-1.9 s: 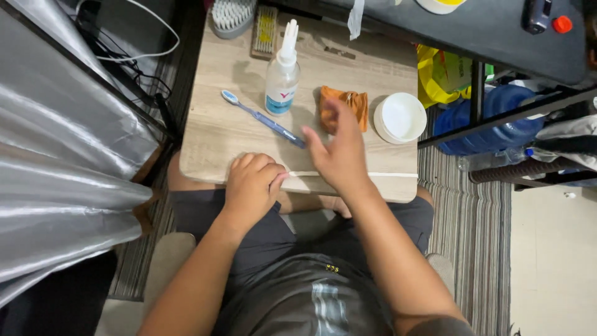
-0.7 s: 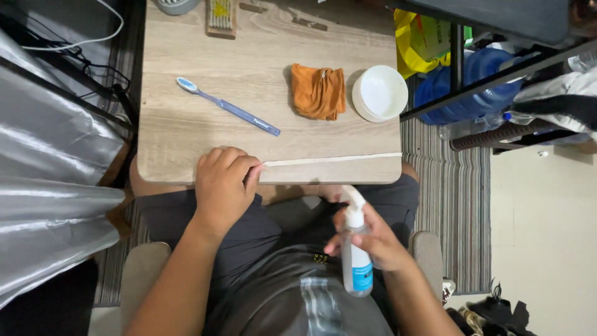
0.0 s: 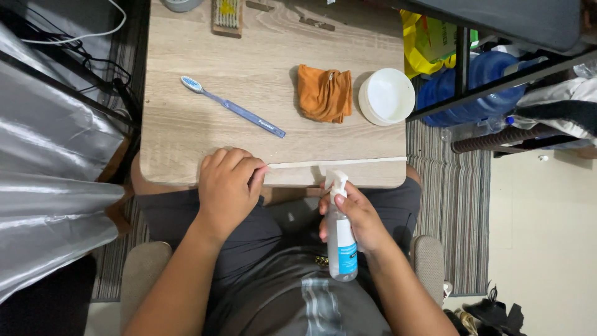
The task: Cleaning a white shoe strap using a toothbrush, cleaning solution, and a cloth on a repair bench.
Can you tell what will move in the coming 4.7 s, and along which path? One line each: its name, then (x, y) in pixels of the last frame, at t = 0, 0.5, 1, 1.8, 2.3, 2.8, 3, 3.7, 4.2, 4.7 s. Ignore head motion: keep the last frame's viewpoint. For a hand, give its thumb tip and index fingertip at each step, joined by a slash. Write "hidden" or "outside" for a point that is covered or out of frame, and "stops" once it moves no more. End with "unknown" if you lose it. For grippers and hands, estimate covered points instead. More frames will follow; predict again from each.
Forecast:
clear spray bottle with blue label: (340, 230) (335, 228) (342, 225) (290, 33) (278, 35) stops
blue toothbrush: (233, 107) (233, 107) (233, 107) (233, 107) (233, 107) (249, 99) (328, 145) (331, 188) stops
white shoe strap: (331, 162) (330, 162) (330, 163) (329, 168) (311, 162) (340, 163) (318, 164) (338, 160) (339, 157) (339, 156)
right hand: (338, 197)/(322, 186) (330, 193)/(312, 184) (338, 191)/(321, 182) (279, 31)/outside (281, 46)/(319, 18) (264, 122)/(263, 108) (327, 164)/(326, 147) (333, 197)/(328, 204) (334, 197)/(331, 204) (331, 195)/(326, 201)

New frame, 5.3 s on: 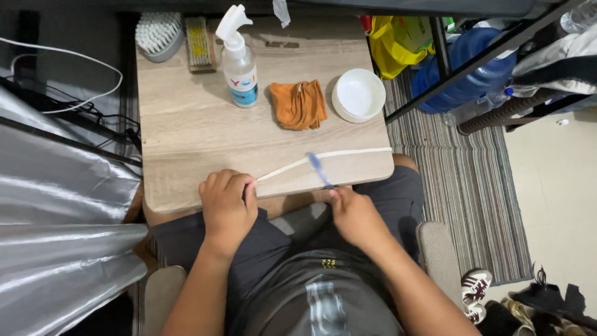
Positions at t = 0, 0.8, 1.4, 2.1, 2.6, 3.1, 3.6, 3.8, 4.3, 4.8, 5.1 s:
blue toothbrush: (328, 186) (303, 196) (303, 187) (344, 174) (341, 179) (339, 177) (336, 180) (337, 179) (336, 179) (339, 177) (334, 182)
left hand: (252, 184)/(250, 184) (252, 184)/(251, 184) (255, 193)/(255, 190) (280, 190)/(277, 193) stops
right hand: (330, 192)/(331, 202) (309, 202)/(313, 211) (311, 204)/(322, 200) (346, 186)/(358, 190) (345, 189)/(356, 195) (344, 188)/(356, 192) (344, 190)/(355, 194) (340, 188)/(351, 190) (340, 188)/(350, 192) (344, 184)/(353, 186) (341, 191)/(351, 195)

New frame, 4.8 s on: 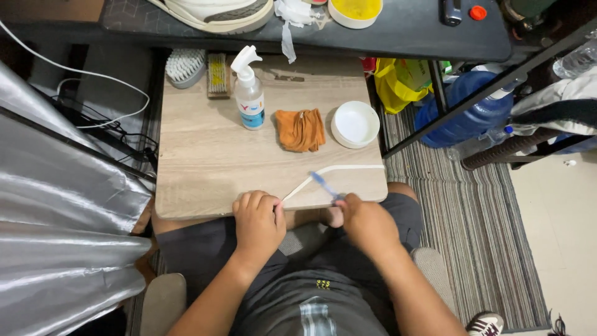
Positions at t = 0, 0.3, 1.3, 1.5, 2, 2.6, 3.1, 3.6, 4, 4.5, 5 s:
blue toothbrush: (336, 197) (331, 200) (339, 192) (329, 202) (327, 203) (336, 195) (333, 198) (326, 202) (321, 205) (329, 199) (330, 200)
right hand: (340, 204)/(350, 207) (337, 209)/(347, 214) (343, 200)/(354, 205) (333, 208)/(346, 214) (333, 210)/(345, 217) (338, 204)/(351, 209) (335, 206)/(348, 211) (332, 210)/(344, 215) (329, 213)/(340, 219) (332, 207)/(345, 214) (332, 207)/(344, 212)

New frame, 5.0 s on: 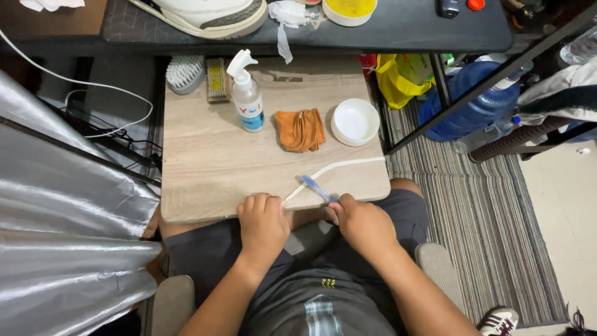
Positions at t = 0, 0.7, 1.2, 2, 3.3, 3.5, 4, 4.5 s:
blue toothbrush: (331, 200) (320, 206) (322, 206) (348, 184) (331, 199) stops
left hand: (282, 205)/(280, 205) (280, 203)/(278, 206) (280, 203)/(279, 206) (281, 203)/(278, 206) (281, 203)/(278, 205) (282, 206)/(279, 205) (285, 202)/(286, 204) (284, 202)/(291, 194)
right hand: (334, 206)/(346, 211) (327, 214)/(339, 219) (331, 213)/(343, 219) (351, 193)/(364, 199) (335, 205)/(347, 210) stops

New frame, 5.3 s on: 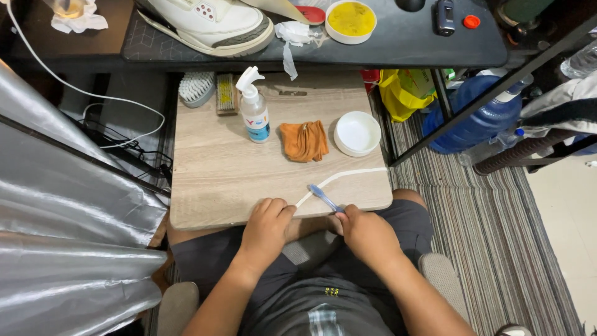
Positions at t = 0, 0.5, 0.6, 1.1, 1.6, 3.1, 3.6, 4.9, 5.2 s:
blue toothbrush: (337, 209) (353, 193) (350, 197) (356, 191) (353, 193) (356, 191) (355, 192) (337, 208) (356, 193)
right hand: (339, 215)/(349, 219) (353, 203)/(365, 210) (350, 207)/(363, 212) (357, 201)/(368, 208) (355, 202)/(367, 209) (359, 200)/(370, 207) (355, 199)/(367, 205) (344, 215)/(355, 220) (357, 199)/(369, 206)

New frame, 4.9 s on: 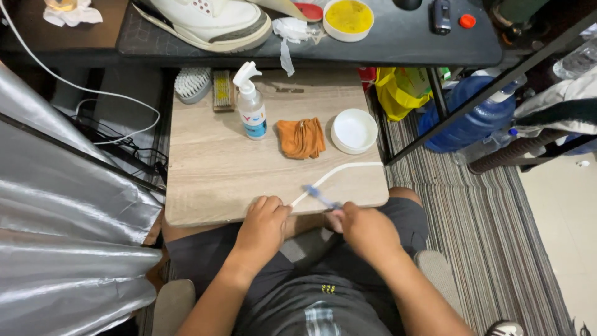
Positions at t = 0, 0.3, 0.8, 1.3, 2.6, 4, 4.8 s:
blue toothbrush: (333, 206) (352, 191) (351, 191) (345, 193) (355, 203) (365, 200) (373, 191)
left hand: (288, 214)/(291, 213) (287, 216)/(291, 214) (288, 215)/(290, 215) (289, 214)/(291, 213) (318, 205)/(332, 183) (319, 206)/(332, 180) (333, 202)/(333, 181)
right hand: (340, 213)/(351, 218) (354, 197)/(365, 203) (354, 200)/(365, 205) (351, 198)/(360, 204) (365, 207)/(371, 212) (368, 201)/(375, 209) (379, 187)/(389, 202)

